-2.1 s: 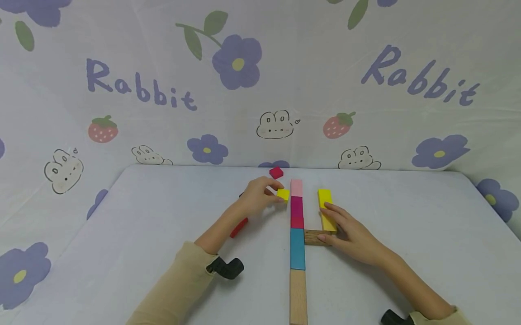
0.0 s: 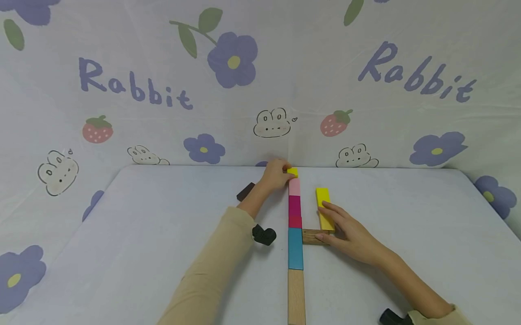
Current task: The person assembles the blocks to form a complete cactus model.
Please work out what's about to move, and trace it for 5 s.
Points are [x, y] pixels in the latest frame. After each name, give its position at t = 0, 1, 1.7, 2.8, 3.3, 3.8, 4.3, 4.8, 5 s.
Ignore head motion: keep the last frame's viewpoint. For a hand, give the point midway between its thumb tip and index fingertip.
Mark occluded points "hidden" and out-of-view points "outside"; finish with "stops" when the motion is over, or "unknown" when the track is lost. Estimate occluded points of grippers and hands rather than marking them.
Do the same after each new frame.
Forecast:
long red block: [235, 225] [235, 225] [235, 225] [235, 225] [235, 225] [235, 223] [236, 221] [238, 219] [241, 214]
left hand: [294, 171] [293, 170] [294, 170] [265, 175] [249, 194] [246, 214] [248, 215] [250, 212] [253, 209]

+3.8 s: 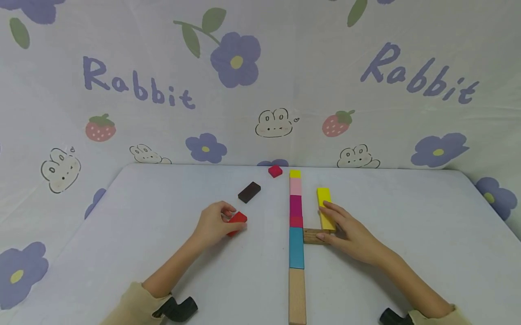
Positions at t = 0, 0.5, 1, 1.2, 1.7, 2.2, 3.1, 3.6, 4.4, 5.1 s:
long red block: [236, 223] [237, 221] [239, 218] [242, 214] [252, 207] [263, 196] [274, 198] [275, 207] [278, 210] [278, 211]
left hand: [247, 213] [249, 215] [251, 212] [254, 209] [263, 201] [273, 192] [283, 194] [284, 201] [286, 205] [287, 205]

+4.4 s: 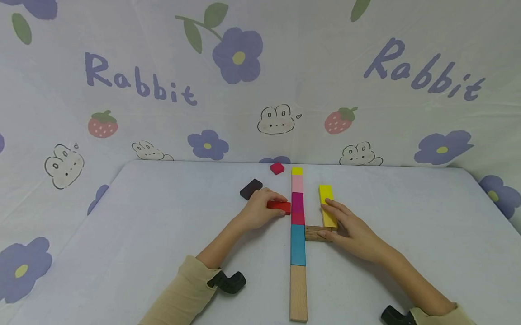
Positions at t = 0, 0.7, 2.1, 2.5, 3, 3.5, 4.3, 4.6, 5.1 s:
dark brown block: [251, 189] [251, 189] [251, 189] [253, 189] [254, 190] [259, 190] [269, 191] stops
left hand: [288, 202] [288, 202] [276, 186] [262, 180] [261, 182] [267, 181] [274, 182] stops

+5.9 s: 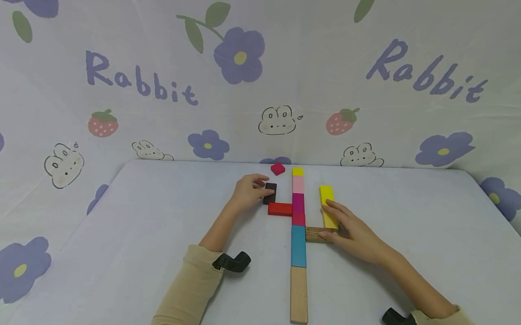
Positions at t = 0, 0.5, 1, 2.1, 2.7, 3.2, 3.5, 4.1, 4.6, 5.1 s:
small crimson block: [278, 169] [278, 169] [278, 169] [277, 169] [277, 173] [274, 175] stops
left hand: [274, 183] [272, 173] [275, 167] [280, 167] [279, 168] [277, 171] [276, 172] stops

